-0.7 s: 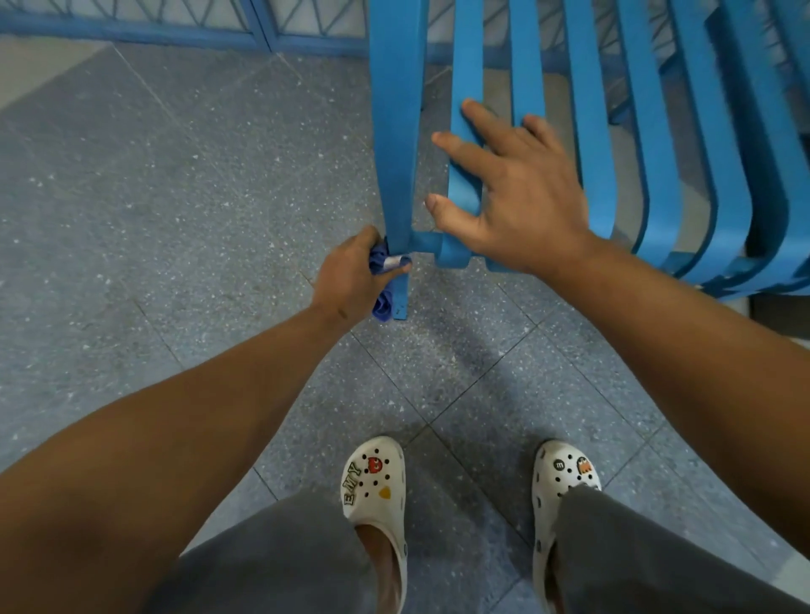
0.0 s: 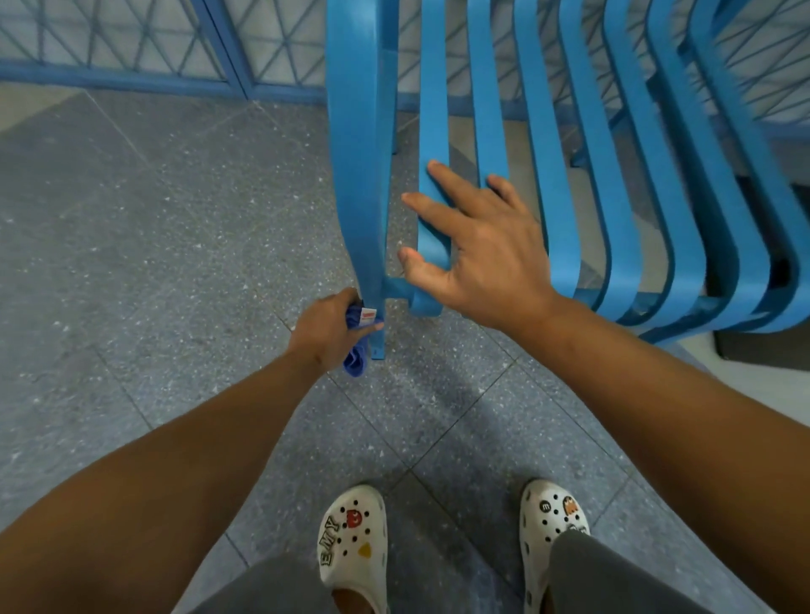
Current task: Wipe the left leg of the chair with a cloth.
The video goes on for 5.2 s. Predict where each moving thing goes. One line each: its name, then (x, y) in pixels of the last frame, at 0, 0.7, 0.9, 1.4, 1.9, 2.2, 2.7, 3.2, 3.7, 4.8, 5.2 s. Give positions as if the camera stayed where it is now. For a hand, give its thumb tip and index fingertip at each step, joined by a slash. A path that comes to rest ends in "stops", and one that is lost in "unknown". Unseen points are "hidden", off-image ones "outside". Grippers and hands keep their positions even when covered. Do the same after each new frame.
blue cloth with white tag: (359, 337) (362, 339) (366, 348) (363, 338) (369, 366) (364, 347) (374, 366) (376, 369) (369, 363) (374, 376) (361, 350)
left hand: (380, 323)/(364, 306) (377, 330)/(368, 311) (380, 342)/(369, 323) (379, 336)/(366, 319) (385, 354)/(369, 338) (379, 342)/(364, 328) (376, 358)/(372, 350) (381, 354)/(371, 347) (387, 348)/(370, 335) (368, 349)/(366, 352) (378, 341)/(362, 333)

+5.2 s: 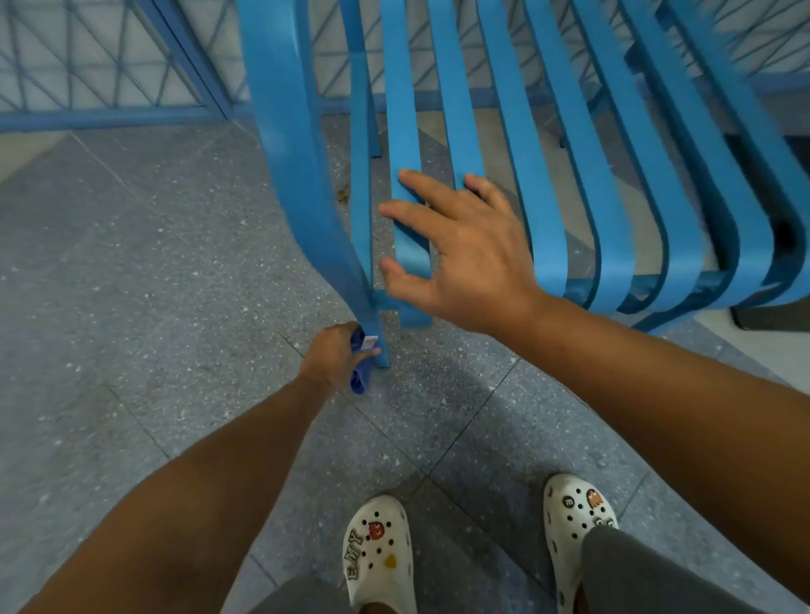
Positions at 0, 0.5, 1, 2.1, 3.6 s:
blue cloth with white tag: (362, 361) (334, 325) (303, 278) (207, 146) hidden
left hand: (378, 350)/(361, 343) (349, 300)/(338, 285) (339, 242)/(283, 241) (280, 125)/(247, 138) unknown
right hand: (384, 258)/(390, 208) (421, 228)/(385, 199) (423, 315)/(399, 236) (472, 302)/(416, 209) unknown

